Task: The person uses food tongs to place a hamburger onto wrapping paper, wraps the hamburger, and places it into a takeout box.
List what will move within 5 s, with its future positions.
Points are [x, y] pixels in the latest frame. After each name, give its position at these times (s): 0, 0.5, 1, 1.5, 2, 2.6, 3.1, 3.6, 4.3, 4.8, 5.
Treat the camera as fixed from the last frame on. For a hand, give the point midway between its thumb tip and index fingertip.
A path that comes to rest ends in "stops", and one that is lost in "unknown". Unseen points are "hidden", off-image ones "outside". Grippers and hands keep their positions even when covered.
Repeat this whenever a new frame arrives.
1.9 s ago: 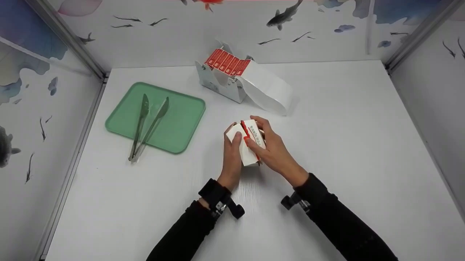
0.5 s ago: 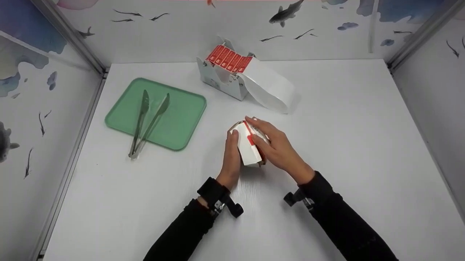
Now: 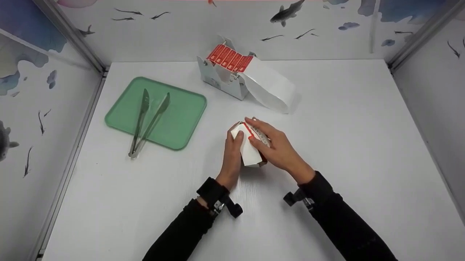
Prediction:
left hand: [245, 127] [245, 128] [245, 128] [244, 127] [242, 127] [242, 128] [244, 134] [249, 138] [249, 137] [252, 132] [253, 132]
right hand: [251, 130] [251, 131] [253, 132] [253, 136] [253, 140] [251, 145] [253, 150] [255, 156] [268, 127] stops

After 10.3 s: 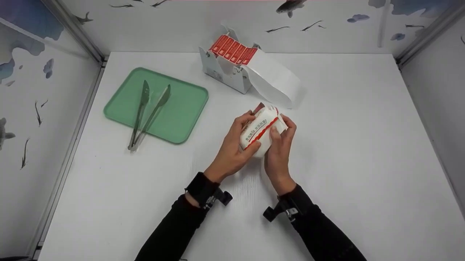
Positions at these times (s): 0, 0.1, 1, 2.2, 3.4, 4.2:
left hand: [261, 130] [259, 131] [252, 121] [253, 130] [244, 128] [245, 132]
right hand: [278, 123] [277, 124] [278, 124] [281, 125] [276, 130] [271, 132]

